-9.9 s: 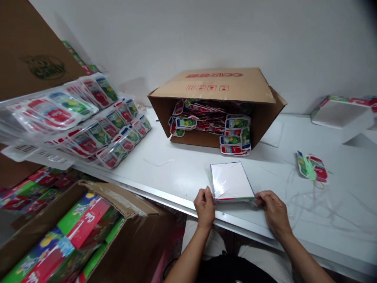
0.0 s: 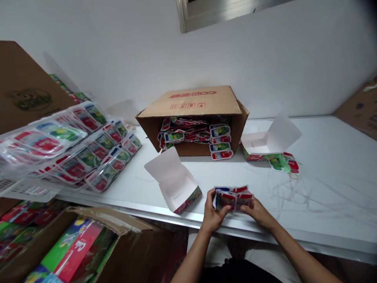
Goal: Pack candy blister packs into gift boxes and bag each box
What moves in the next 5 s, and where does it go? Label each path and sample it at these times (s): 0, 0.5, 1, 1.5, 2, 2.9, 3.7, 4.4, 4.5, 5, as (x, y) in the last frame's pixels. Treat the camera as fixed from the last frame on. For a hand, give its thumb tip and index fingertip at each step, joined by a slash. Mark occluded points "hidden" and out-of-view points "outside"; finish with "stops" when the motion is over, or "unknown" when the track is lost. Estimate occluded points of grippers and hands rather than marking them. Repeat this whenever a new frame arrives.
bunch of red and green candy blister packs: (233, 198) (229, 201) (229, 196) (230, 194) (229, 198) (222, 193) (223, 196) stops
left hand: (229, 207)/(216, 189) (225, 207)/(218, 194) (226, 200)/(222, 197) (220, 196)/(208, 181) (230, 208)/(221, 192) unknown
right hand: (243, 208)/(234, 192) (231, 210)/(227, 198) (231, 195)/(228, 196) (231, 201)/(227, 197) (229, 203)/(230, 194) (229, 183)/(222, 184) (215, 158)/(219, 145) (227, 184)/(222, 185) (230, 185)/(224, 191) (225, 174)/(218, 168)

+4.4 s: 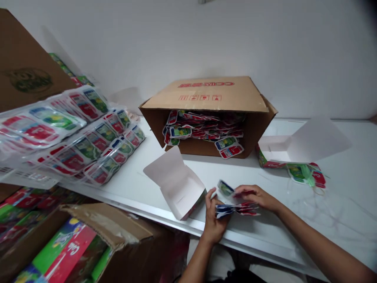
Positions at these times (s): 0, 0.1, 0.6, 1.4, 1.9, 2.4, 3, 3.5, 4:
bunch of red and green candy blister packs: (237, 210) (238, 209) (238, 212) (233, 203) (234, 207) (232, 207) (236, 211) stops
left hand: (230, 213)/(227, 209) (231, 214)/(226, 209) (236, 221)/(233, 214) (232, 213)/(218, 195) (235, 215)/(228, 209) (230, 210)/(226, 207) (232, 218)/(227, 208) stops
right hand: (241, 194)/(234, 195) (246, 198)/(237, 202) (240, 184)/(230, 174) (258, 202)/(237, 202) (232, 153)/(229, 150) unknown

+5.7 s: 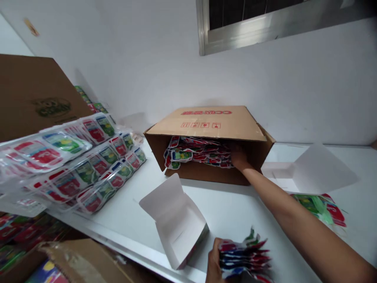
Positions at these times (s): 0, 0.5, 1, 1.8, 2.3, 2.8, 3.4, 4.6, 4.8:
bunch of red and green candy blister packs: (243, 255) (244, 256) (244, 255) (245, 254) (246, 259) (249, 258) (248, 263) (250, 265) (248, 255)
left hand: (241, 269)/(235, 250) (239, 258)/(233, 247) unknown
right hand: (227, 156)/(228, 149) (236, 159)/(233, 153) (231, 166)/(230, 163) (251, 228)/(244, 249) unknown

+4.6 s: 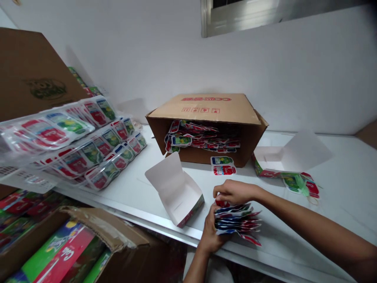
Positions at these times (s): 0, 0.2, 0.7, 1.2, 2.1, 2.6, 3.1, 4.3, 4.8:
left hand: (232, 233)/(225, 213) (233, 232)/(218, 199) (233, 234)/(227, 208) (235, 235)/(219, 200) (237, 240)/(226, 208) (237, 236)/(223, 203) (232, 229)/(215, 197) (235, 227)/(229, 210) (237, 232)/(228, 208)
right hand: (219, 198)/(219, 201) (219, 181)/(217, 178) (231, 183)/(226, 184) (243, 195)/(239, 211) (234, 147)/(231, 148) (242, 195)/(241, 198) (225, 149)/(221, 146) (220, 154)/(222, 152) (227, 155)/(226, 158)

